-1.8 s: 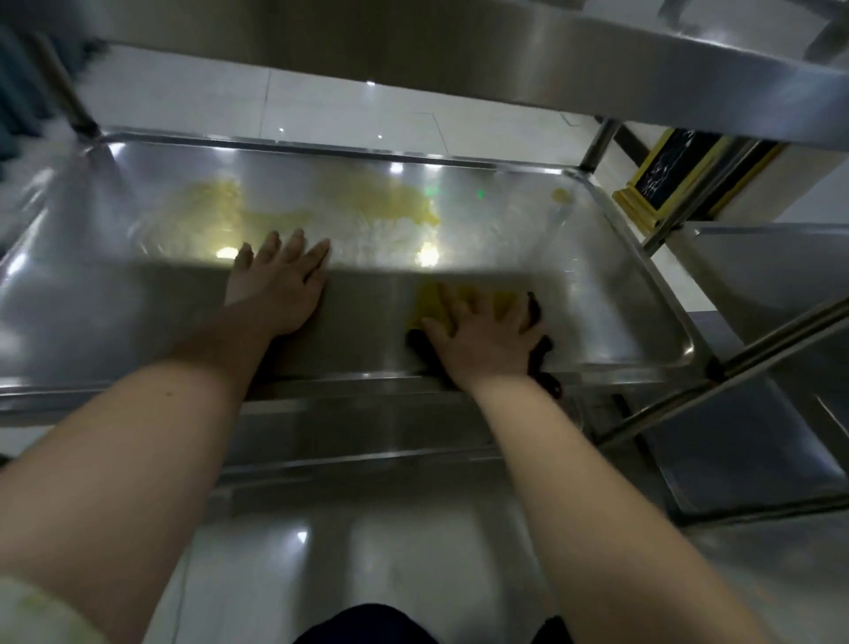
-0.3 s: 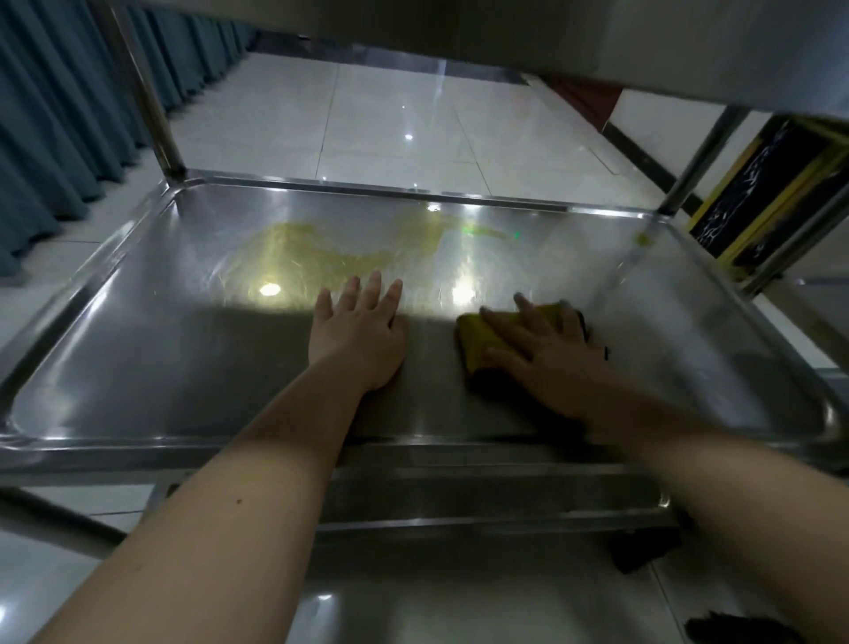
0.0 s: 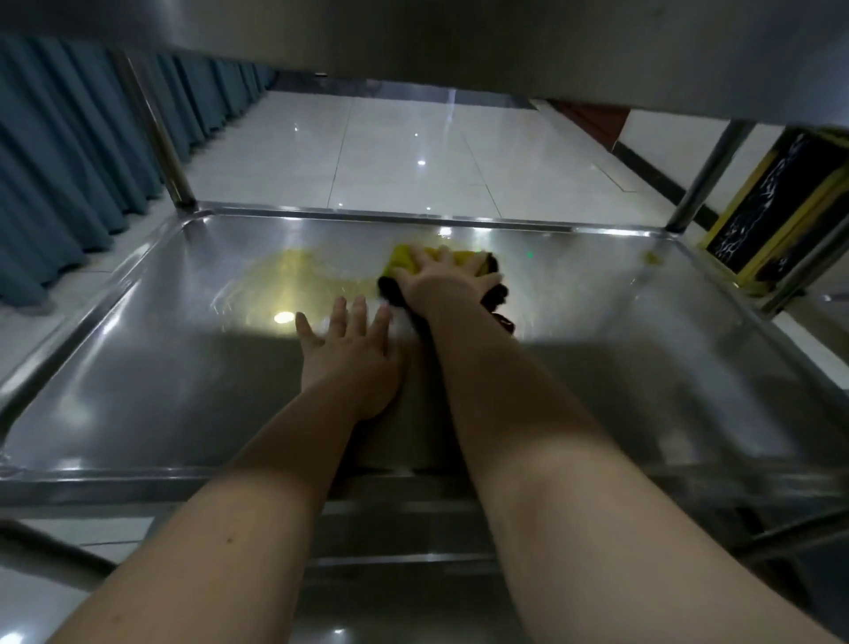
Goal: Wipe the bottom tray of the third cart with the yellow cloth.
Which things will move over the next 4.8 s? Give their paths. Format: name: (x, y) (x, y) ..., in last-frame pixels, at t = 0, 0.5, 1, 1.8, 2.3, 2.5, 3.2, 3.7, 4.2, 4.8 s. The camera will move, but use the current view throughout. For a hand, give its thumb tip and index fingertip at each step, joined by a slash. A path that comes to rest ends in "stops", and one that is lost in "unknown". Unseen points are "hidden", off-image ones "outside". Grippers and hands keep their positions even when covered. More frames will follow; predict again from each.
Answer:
yellow cloth with black edging: (440, 274) (521, 265) (554, 308) (557, 333) (558, 375) (559, 371) (514, 456) (497, 463) (381, 466) (357, 353)
left hand: (400, 337)/(386, 298) (406, 339)/(388, 297) (404, 347)/(384, 305) (367, 353)/(360, 310) (364, 350)/(360, 309) (371, 351)/(366, 309) (371, 354)/(366, 313) (376, 355)/(368, 315) (339, 330)/(344, 306) (406, 318)/(386, 285)
right hand: (398, 271)/(414, 248) (486, 253)/(504, 242) (506, 306)/(522, 277) (522, 331)/(530, 300) (526, 379)/(531, 336) (504, 366)/(526, 333) (482, 477)/(477, 406) (458, 479)/(463, 414) (292, 503)/(323, 416) (444, 321)/(447, 285)

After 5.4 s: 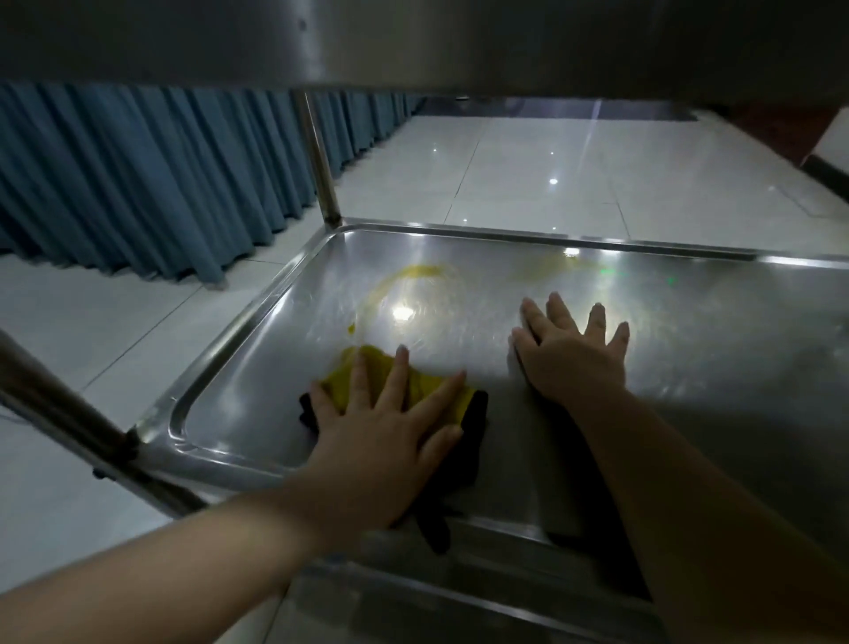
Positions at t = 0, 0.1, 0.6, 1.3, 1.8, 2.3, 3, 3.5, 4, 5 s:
yellow cloth with black edging: (395, 414) (419, 346) (388, 420) (363, 405) (313, 381) (321, 348) (309, 352) (227, 384) (249, 419) (340, 283)
left hand: (465, 422)/(461, 360) (471, 346)/(469, 301) (449, 436)/(446, 373) (423, 428)/(423, 365) (366, 381)/(366, 333) (371, 351)/(374, 313) (352, 355)/(358, 318) (280, 335)/(279, 304) (313, 371)/(306, 336) (384, 262)/(380, 244)
right hand: (523, 325)/(532, 292) (522, 326)/(532, 292) (519, 327)/(531, 291) (518, 326)/(529, 294) (428, 329)/(443, 294) stops

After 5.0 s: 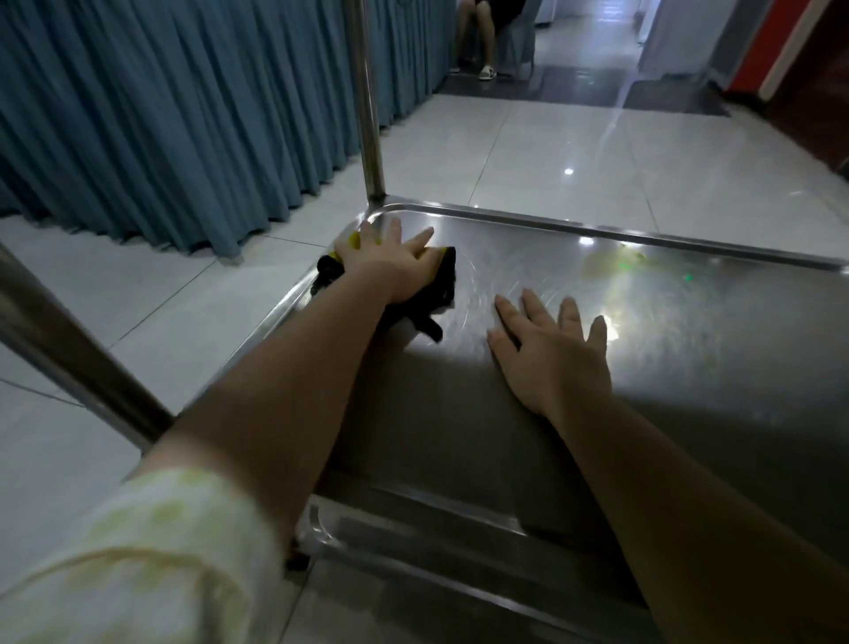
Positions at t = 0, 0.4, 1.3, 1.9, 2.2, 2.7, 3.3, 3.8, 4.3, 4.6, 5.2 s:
yellow cloth with black edging: (387, 270) (338, 423) (559, 357) (587, 336) (609, 484) (718, 362) (721, 463) (765, 348) outside outside outside
left hand: (438, 249)/(431, 230) (420, 392)/(409, 336) (634, 338)/(610, 295) (657, 315)/(631, 278) (718, 474)/(672, 405) (814, 343)/(762, 301) (828, 442)/(778, 372) (740, 329)/(743, 295) (739, 345)/(736, 314) (771, 380)/(734, 359) (775, 386)/(740, 367)
right hand: (494, 325)/(504, 288) (507, 315)/(516, 277) (682, 340)/(686, 302) (695, 340)/(692, 299) (700, 345)/(690, 308) (829, 378)/(817, 335) (834, 382)/(817, 338) (845, 372)/(830, 339) (800, 392)/(794, 341) outside outside

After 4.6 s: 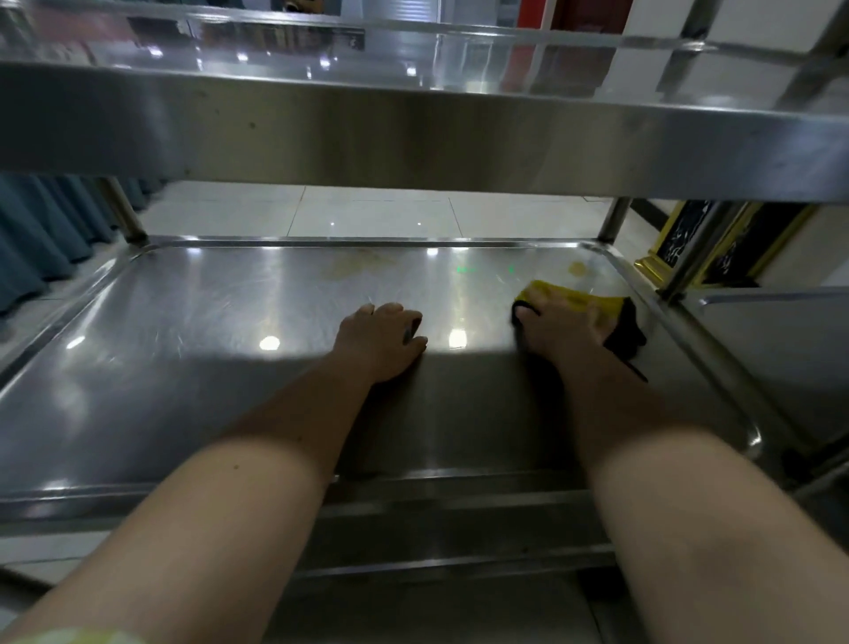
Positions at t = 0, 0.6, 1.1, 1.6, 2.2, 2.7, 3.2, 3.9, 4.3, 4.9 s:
yellow cloth with black edging: (578, 317) (540, 361) (596, 417) (486, 422) (493, 428) outside (497, 558) (478, 443) (499, 528) (469, 427)
left hand: (423, 338)/(411, 328) (422, 342)/(411, 333) (363, 433)/(369, 391) (457, 383)/(462, 366) (465, 391)/(471, 375) outside/(475, 607) (484, 533)/(488, 518) (429, 490)/(417, 458) stops
right hand: (518, 308)/(525, 299) (495, 370)/(490, 332) (529, 402)/(536, 369) (511, 398)/(514, 378) (514, 394)/(504, 380) outside/(516, 610) (524, 541)/(511, 518) (446, 442)/(454, 415) (469, 538)/(472, 496) (441, 429)/(447, 403)

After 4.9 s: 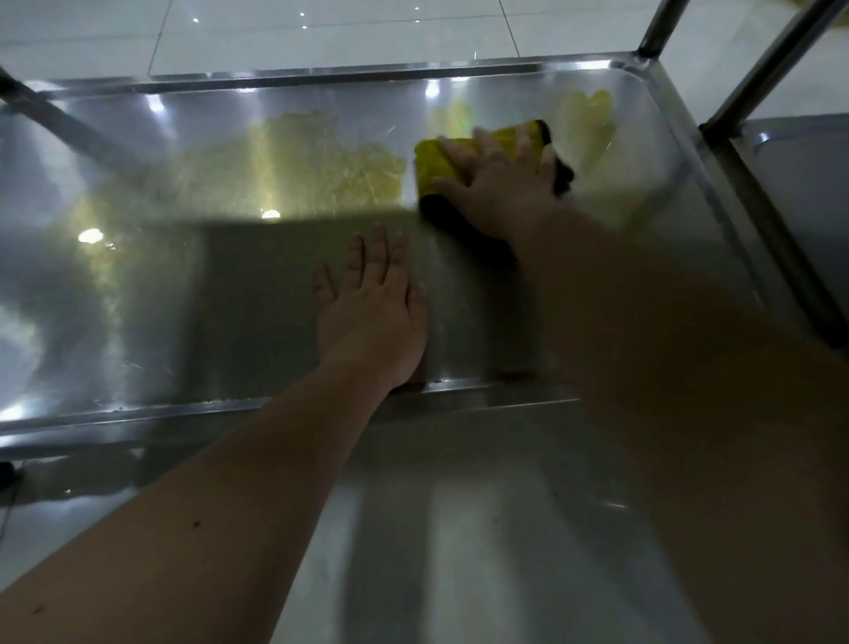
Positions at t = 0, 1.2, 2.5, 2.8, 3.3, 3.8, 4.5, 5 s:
yellow cloth with black edging: (488, 173) (505, 247) (687, 312) (517, 314) (547, 301) (527, 290) (422, 243) (504, 198)
left hand: (413, 277)/(394, 226) (399, 274)/(380, 227) (387, 321)/(367, 264) (375, 314)/(360, 260) (279, 300)/(263, 247) (263, 299)/(260, 245) stops
right hand: (438, 175)/(448, 134) (460, 268)/(458, 211) (627, 319)/(646, 260) (449, 314)/(472, 260) (501, 288)/(524, 235) (486, 290)/(501, 238) (347, 228)/(393, 185) (445, 172)/(487, 137)

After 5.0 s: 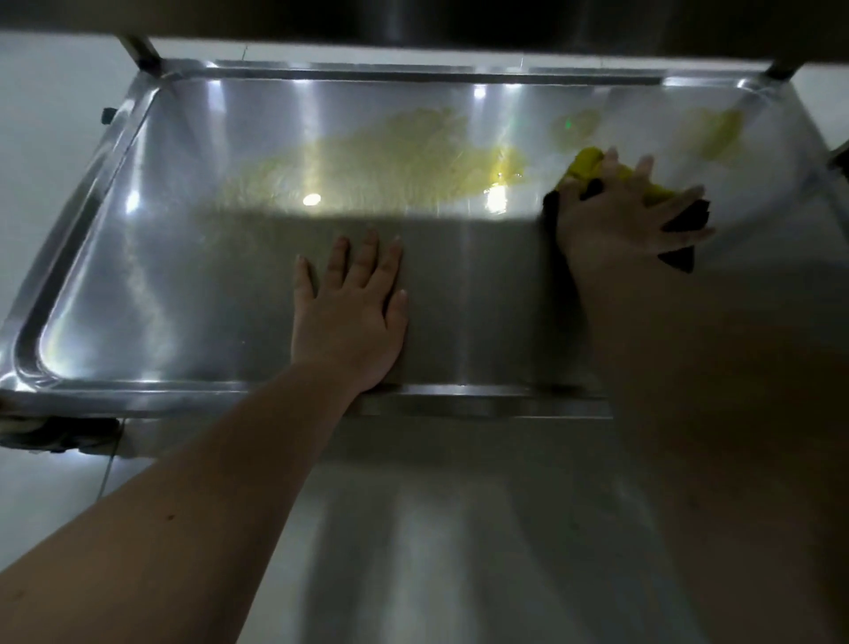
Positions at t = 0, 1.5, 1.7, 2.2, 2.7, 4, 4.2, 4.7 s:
yellow cloth with black edging: (624, 210) (526, 244) (635, 265) (665, 327) (361, 344) (258, 316) (237, 368) (370, 187)
left hand: (400, 286)/(391, 231) (383, 280)/(373, 229) (329, 301)/(331, 250) (334, 310)/(334, 258) (292, 258)/(299, 233) (307, 307)/(317, 254) (288, 376)/(304, 326) (422, 183)/(417, 142)
right hand: (569, 179)/(612, 148) (472, 258)/(492, 203) (565, 259)/(599, 228) (594, 333)/(611, 300) (369, 328)/(372, 276) (390, 261)/(400, 219) (423, 240)/(432, 202) (455, 255)/(469, 214)

